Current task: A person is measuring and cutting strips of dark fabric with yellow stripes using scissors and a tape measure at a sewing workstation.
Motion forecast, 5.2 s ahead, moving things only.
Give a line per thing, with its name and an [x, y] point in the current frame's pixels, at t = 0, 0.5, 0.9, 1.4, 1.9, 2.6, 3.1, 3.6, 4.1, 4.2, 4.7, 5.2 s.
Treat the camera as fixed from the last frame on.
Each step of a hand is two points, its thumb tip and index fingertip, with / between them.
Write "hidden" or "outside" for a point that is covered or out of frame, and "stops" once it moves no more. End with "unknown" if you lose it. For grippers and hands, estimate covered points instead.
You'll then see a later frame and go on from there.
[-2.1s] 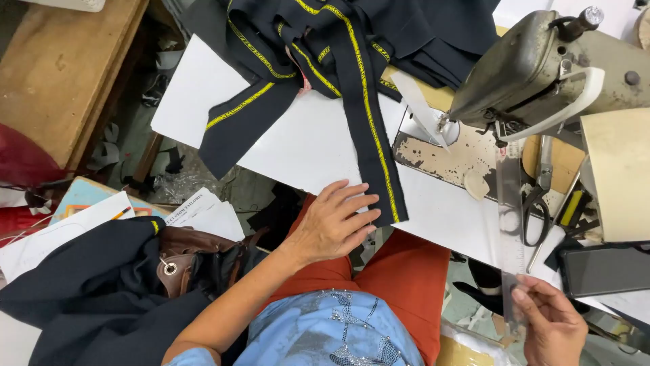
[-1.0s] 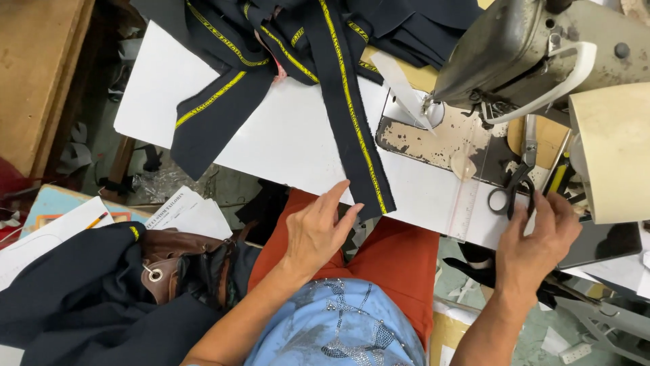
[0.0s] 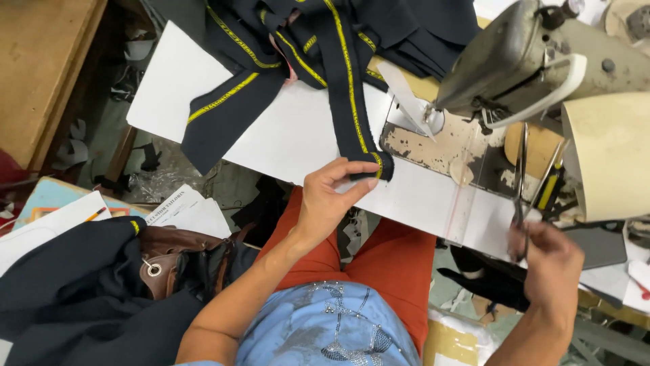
black-handled tailor's scissors: [520, 198] [393, 252] [387, 244] stops
left hand: [375, 181]/[377, 168] [380, 178]/[379, 146] [381, 183]/[384, 150] [382, 186]/[385, 151] [384, 189]/[387, 154] [382, 190]/[386, 155] [385, 200]/[390, 161] [384, 204]/[389, 162] [381, 197]/[381, 157] [375, 185]/[377, 148] [375, 193]/[378, 153] [377, 202]/[384, 163]
right hand: [511, 236]/[515, 225] [394, 295]/[392, 305] [374, 282]/[386, 299] [372, 278]/[386, 294] [372, 277]/[388, 294] [369, 277]/[388, 296] [373, 276]/[387, 295] [370, 276]/[386, 295] [365, 278]/[385, 298] [363, 279]/[383, 299] [367, 283]/[382, 298] [371, 284]/[384, 296]

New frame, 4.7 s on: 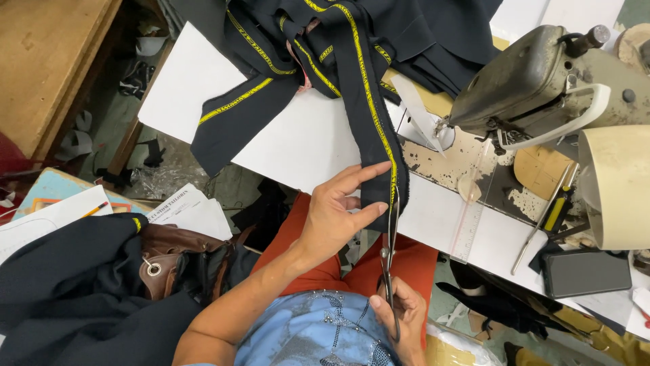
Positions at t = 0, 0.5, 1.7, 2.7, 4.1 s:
left hand: [384, 205]/[389, 166] [386, 215]/[396, 177] [387, 218]/[394, 179] [388, 213]/[395, 172] [380, 208]/[388, 167]

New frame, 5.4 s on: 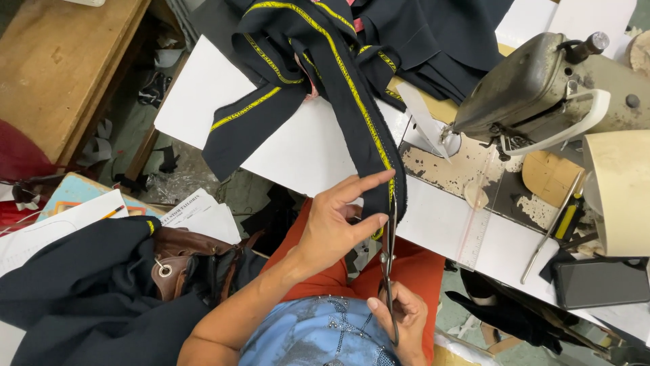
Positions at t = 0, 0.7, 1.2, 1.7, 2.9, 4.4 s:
dark fabric strip with yellow stripe: [357, 117] [347, 128] [349, 126] [350, 125] [350, 124] [345, 135]

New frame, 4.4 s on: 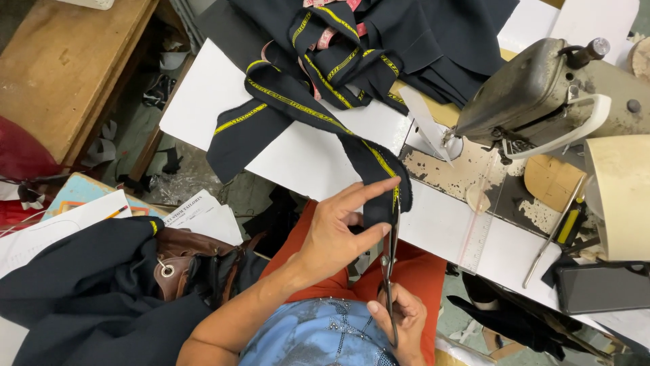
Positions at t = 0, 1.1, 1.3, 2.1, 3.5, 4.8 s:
dark fabric strip with yellow stripe: [347, 137] [342, 135] [342, 138] [343, 151] [338, 156] [348, 162]
left hand: [387, 226]/[397, 180] [380, 207]/[384, 167] [381, 218]/[389, 173] [381, 235]/[393, 187] [384, 235]/[391, 183] [383, 233]/[391, 188]

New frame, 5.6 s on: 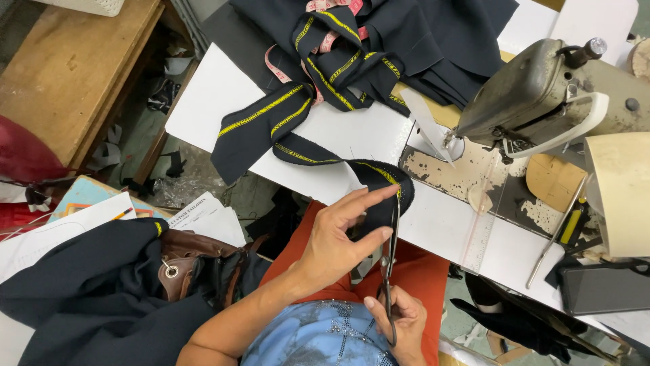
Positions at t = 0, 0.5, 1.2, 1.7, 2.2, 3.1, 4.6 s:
dark fabric strip with yellow stripe: [353, 167] [343, 160] [344, 166] [340, 154] [336, 150] [335, 146] [342, 148]
left hand: [386, 231]/[396, 191] [385, 224]/[394, 174] [388, 233]/[397, 180] [382, 209]/[387, 164] [388, 229]/[399, 185] stops

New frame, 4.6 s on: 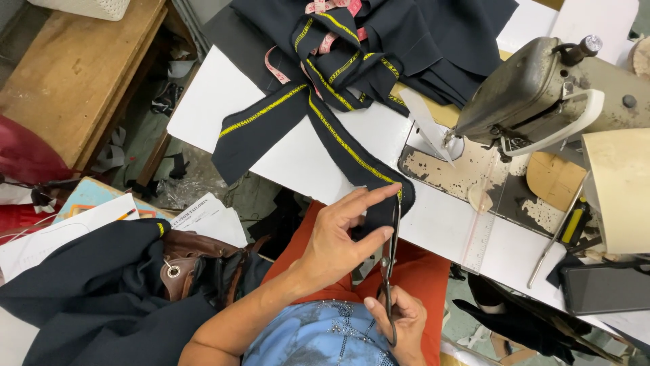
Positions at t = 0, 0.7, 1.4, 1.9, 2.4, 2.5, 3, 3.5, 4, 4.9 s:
dark fabric strip with yellow stripe: [339, 147] [345, 147] [345, 148] [341, 142] [348, 149] [349, 150] [350, 152] [350, 150] [342, 168] [332, 152]
left hand: [386, 229]/[397, 187] [385, 233]/[397, 179] [384, 236]/[397, 180] [381, 211]/[390, 169] [386, 230]/[398, 186] [386, 231]/[398, 186] [384, 228]/[397, 184] [385, 228]/[396, 179] [387, 230]/[399, 179] [370, 200]/[378, 152]

